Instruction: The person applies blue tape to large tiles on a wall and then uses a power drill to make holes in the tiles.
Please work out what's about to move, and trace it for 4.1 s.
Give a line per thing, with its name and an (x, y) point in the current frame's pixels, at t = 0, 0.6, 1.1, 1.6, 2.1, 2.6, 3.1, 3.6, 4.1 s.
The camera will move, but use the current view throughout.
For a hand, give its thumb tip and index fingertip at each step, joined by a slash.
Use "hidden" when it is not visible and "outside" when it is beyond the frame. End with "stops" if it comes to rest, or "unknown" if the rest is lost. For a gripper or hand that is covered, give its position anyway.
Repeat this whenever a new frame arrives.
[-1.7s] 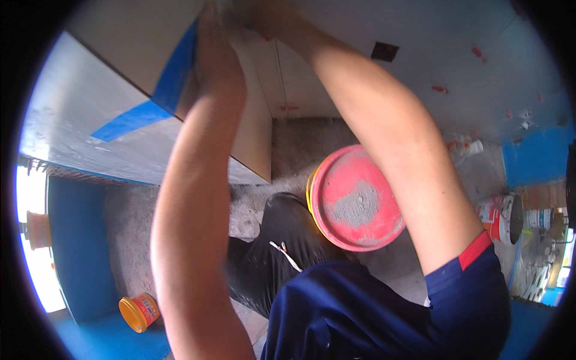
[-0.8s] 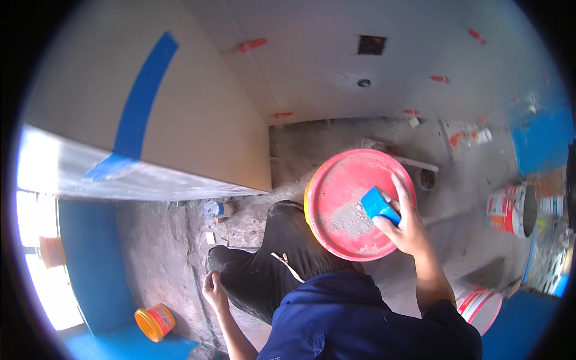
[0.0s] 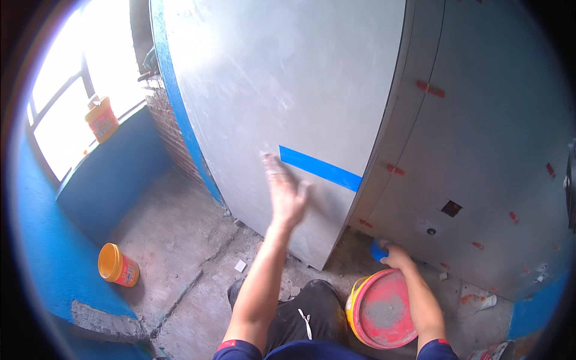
roll of blue tape: (380, 251) hidden hidden (372, 269) stops
left hand: (309, 180)/(272, 156) (349, 205)/(300, 168) (334, 217)/(293, 189) (298, 274)/(286, 263) (301, 281)/(295, 278) (302, 287)/(299, 285) (299, 286)/(299, 289) (244, 314)/(242, 313) (257, 332)/(253, 330)
right hand: (381, 258)/(383, 243) (367, 256)/(366, 251) (385, 201)/(390, 187) (354, 158)/(377, 144) (350, 160)/(378, 144) (361, 159)/(386, 150) (385, 147)/(401, 140) (403, 161)/(405, 155) (366, 217)/(381, 212)

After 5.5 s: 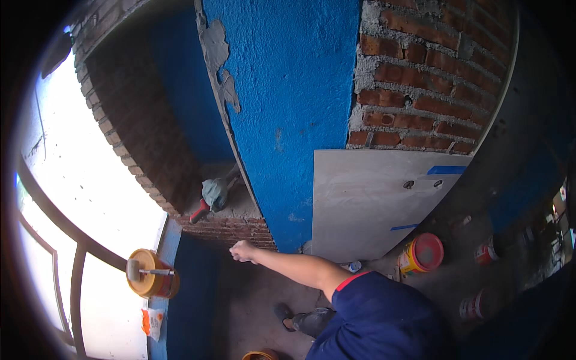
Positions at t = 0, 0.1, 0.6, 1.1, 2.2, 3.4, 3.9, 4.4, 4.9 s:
red and black nail gun: (199, 211) (199, 211) (198, 209) (191, 206) (342, 335) (467, 288) (421, 304) (387, 312) (395, 301)
left hand: (277, 355)/(276, 356) (247, 338)/(245, 339) (149, 263)/(147, 262) (141, 261)/(139, 259) (358, 296)/(354, 303) (446, 265)/(450, 269) (392, 325)/(395, 323) (298, 359)/(301, 359) outside
right hand: (228, 251)/(230, 254) (215, 234)/(219, 239) (207, 206)/(211, 210) (193, 213)/(195, 215) outside/(357, 357) (486, 293)/(487, 292) (454, 299)/(451, 295) (381, 335)/(380, 329) (358, 332)/(359, 324)

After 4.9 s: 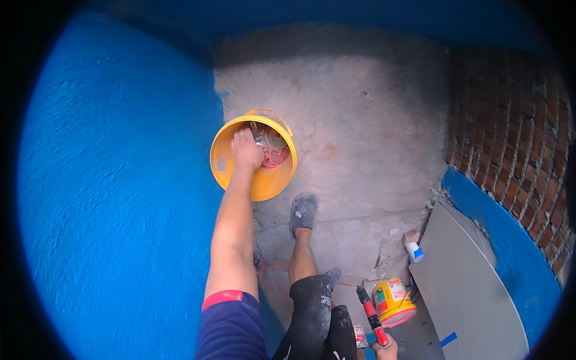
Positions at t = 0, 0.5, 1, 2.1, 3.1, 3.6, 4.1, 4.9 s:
red and black nail gun: (372, 316) (363, 304) (363, 299) (384, 331) outside outside outside outside
small nail cartridge: hidden hidden hidden (352, 292) outside hidden hidden hidden
left hand: (255, 145)/(245, 128) (255, 141)/(253, 145) (261, 141)/(258, 144) (341, 296)/(346, 272) outside unknown
right hand: (373, 344)/(378, 331) (365, 332)/(366, 324) (365, 327)/(365, 320) outside/(379, 359) outside outside outside outside

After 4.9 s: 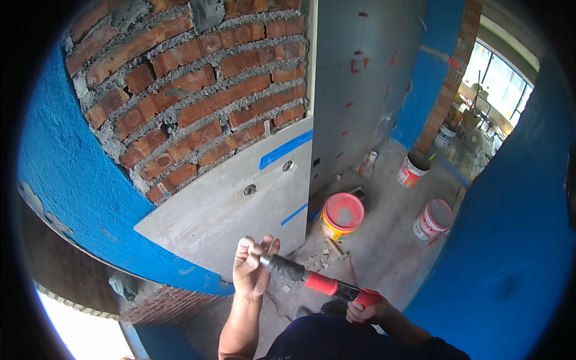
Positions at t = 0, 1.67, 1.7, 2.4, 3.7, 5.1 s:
red and black nail gun: (324, 283) (314, 164) (314, 164) (310, 156) (309, 166) (260, 316)
left hand: (252, 260)/(251, 245) (294, 144)/(303, 141) (294, 143)/(303, 141) (329, 174)/(333, 174) (342, 204)/(324, 190) (220, 314)/(224, 319)
right hand: (364, 320)/(367, 310) (336, 207)/(340, 206) (337, 206)/(341, 206) (326, 191)/(327, 192) (313, 201)/(313, 198) (286, 237)/(287, 229)

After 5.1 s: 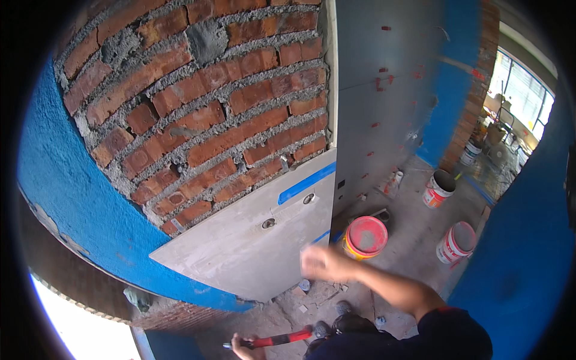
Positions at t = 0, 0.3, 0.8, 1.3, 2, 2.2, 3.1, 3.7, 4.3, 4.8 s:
red and black nail gun: (273, 340) (238, 358) outside (276, 330) outside outside outside outside outside outside
left hand: (234, 334)/(237, 339) (241, 352)/(243, 357) (266, 353)/(266, 358) (278, 321)/(272, 325) (296, 351)/(291, 357) outside outside outside outside outside
right hand: (305, 273)/(307, 265) (283, 163)/(293, 168) (328, 176)/(337, 174) (361, 298)/(369, 311) (349, 306)/(360, 316) (346, 321)/(346, 328) outside outside outside outside

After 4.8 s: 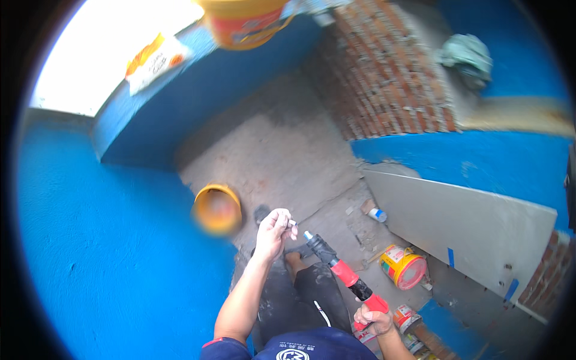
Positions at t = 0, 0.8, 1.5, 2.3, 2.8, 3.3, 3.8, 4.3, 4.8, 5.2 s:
red and black nail gun: (347, 274) (441, 327) (513, 294) (524, 282) (537, 285) (539, 282) (543, 267) (534, 292) (448, 351) (446, 349)
small nail cartridge: (292, 223) (471, 287) hidden hidden hidden hidden hidden hidden hidden hidden
left hand: (284, 215)/(289, 217) (477, 283)/(478, 277) (534, 274)/(528, 276) (537, 264)/(533, 269) (536, 287)/(522, 292) (536, 288)/(528, 292) (540, 270)/(533, 275) (529, 298)/(520, 300) (477, 358)/(475, 352) (474, 359)/(468, 357)
right hand: (369, 314)/(359, 301) (409, 352)/(405, 352) (483, 318)/(480, 315) (501, 307)/(502, 302) (523, 302)/(522, 298) (526, 292)/(521, 287) (533, 275)/(528, 270) (519, 303)/(517, 297) (411, 357)/(409, 352) (416, 348)/(407, 355)

